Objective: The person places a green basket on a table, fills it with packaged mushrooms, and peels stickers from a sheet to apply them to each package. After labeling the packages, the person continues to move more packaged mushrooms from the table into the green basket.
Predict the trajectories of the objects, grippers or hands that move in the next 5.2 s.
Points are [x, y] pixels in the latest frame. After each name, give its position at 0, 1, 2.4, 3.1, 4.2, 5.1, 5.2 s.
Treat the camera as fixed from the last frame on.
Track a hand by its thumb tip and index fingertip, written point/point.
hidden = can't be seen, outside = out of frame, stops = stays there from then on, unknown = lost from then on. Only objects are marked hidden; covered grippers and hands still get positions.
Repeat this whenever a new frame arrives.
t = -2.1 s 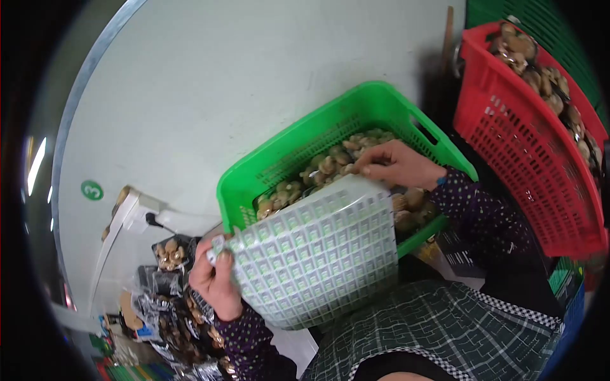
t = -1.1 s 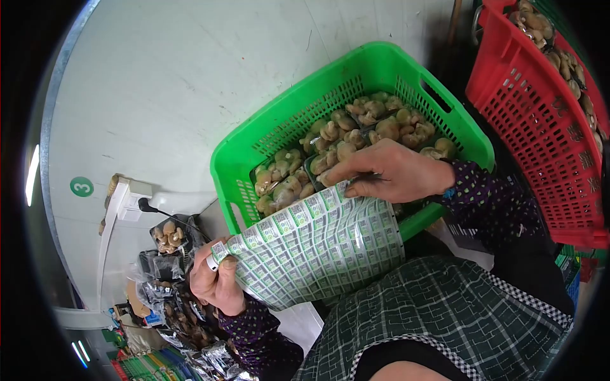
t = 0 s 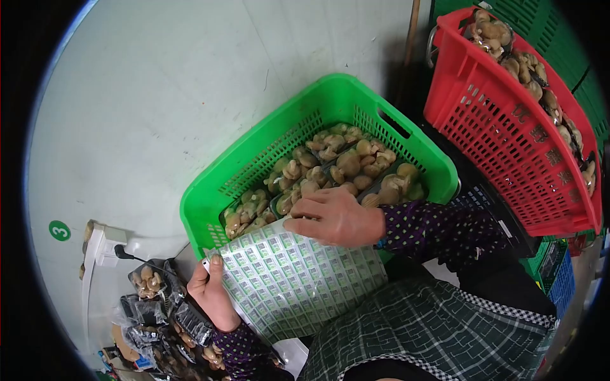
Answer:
sheet of green QR stickers: [297, 278] [301, 272] [251, 306] [240, 333] [246, 314] [246, 333] [247, 333]
left hand: [215, 260]/[221, 256] [222, 270]/[230, 271] [184, 328]/[183, 324] [201, 332]/[197, 327] [194, 331]/[198, 331] [201, 325]/[200, 323] [198, 322]/[200, 321]
right hand: [308, 231]/[294, 222] [377, 142]/[379, 133] [350, 222]/[334, 212] [234, 308]/[220, 300] [295, 156]/[296, 146] [210, 318]/[198, 313] [211, 317]/[200, 312]

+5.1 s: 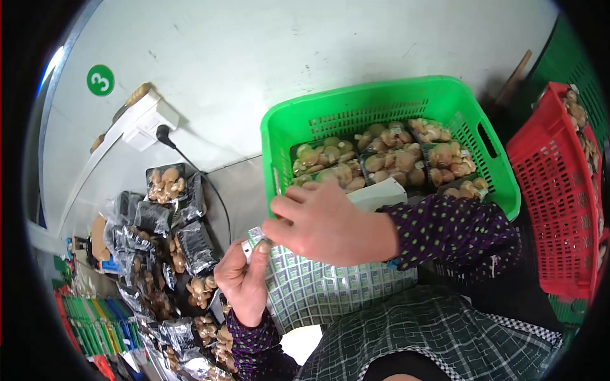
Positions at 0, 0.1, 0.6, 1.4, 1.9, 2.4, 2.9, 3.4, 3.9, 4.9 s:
sheet of green QR stickers: [332, 271] [330, 271] [328, 273] [323, 276] [331, 283] [323, 285] [275, 276] [275, 264] [230, 199] [236, 201]
left hand: [266, 248]/[262, 245] [261, 244]/[261, 243] [248, 259]/[249, 256] [248, 263]/[249, 261] [272, 262]/[270, 259] [267, 254]/[268, 255] [175, 289]/[177, 285] [167, 280]/[174, 283] [197, 248]/[205, 255] [225, 341]/[217, 345]
right hand: [289, 241]/[282, 229] [290, 241]/[282, 229] [276, 193]/[284, 194] [277, 247]/[275, 235] [310, 253]/[305, 240] [312, 252]/[305, 240] [368, 174]/[377, 167] [378, 227]/[380, 219] [338, 231]/[339, 221] [228, 338]/[227, 320]

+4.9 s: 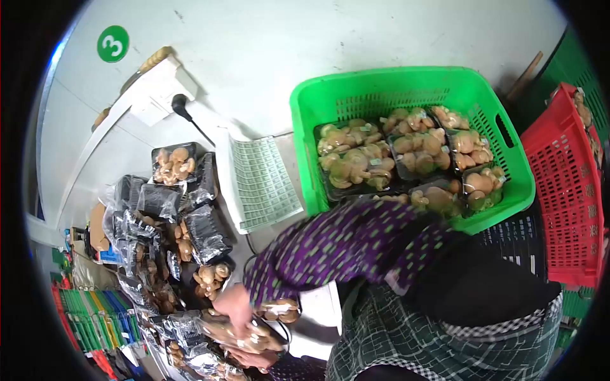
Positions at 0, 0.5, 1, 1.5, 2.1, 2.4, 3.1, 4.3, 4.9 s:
wrapped mushroom tray: [240, 332] [343, 125] [338, 134] stops
wrapped mushroom tray: [277, 310] [269, 299] [275, 281] [386, 131] [381, 128] [374, 124] hidden [386, 124] [386, 124]
wrapped mushroom tray: hidden hidden hidden hidden hidden hidden [251, 352] [444, 105] [434, 116]
wrapped mushroom tray: hidden hidden hidden hidden hidden hidden [230, 374] [214, 344] [403, 154]
black power cord: [205, 135] [205, 135] [205, 135] [205, 135] [205, 135] [205, 135] [257, 301] [260, 255] [260, 255]
left hand: [238, 338]/[227, 342] [264, 309]/[264, 312] [262, 291]/[266, 291] [358, 159]/[333, 143] [369, 170]/[345, 139] [380, 166]/[358, 135] [236, 366]/[229, 379] [184, 359]/[181, 357] [362, 127]/[351, 123]
right hand: [246, 336]/[245, 315] [365, 123]/[359, 133] [355, 138]/[368, 144] [400, 142]/[383, 103] [396, 116]/[399, 109] [387, 128]/[387, 111] [245, 326]/[256, 316] [440, 59]/[431, 72] [420, 114]/[429, 93]

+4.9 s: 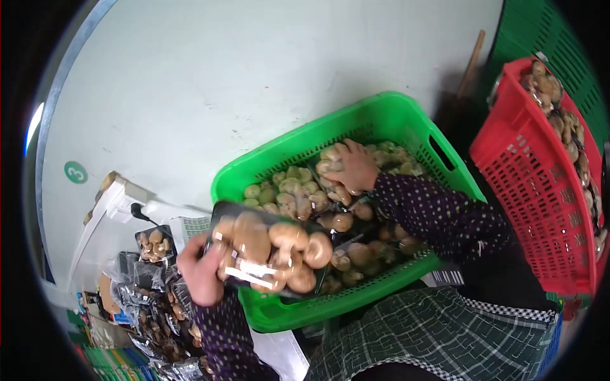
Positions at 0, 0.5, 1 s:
wrapped mushroom tray: [270, 251] [403, 135] [388, 147]
left hand: [218, 246]/[218, 238] [359, 200]/[348, 170] [357, 205]/[354, 175]
right hand: [328, 173]/[339, 144] [406, 124]/[411, 118] [386, 131]/[397, 128]

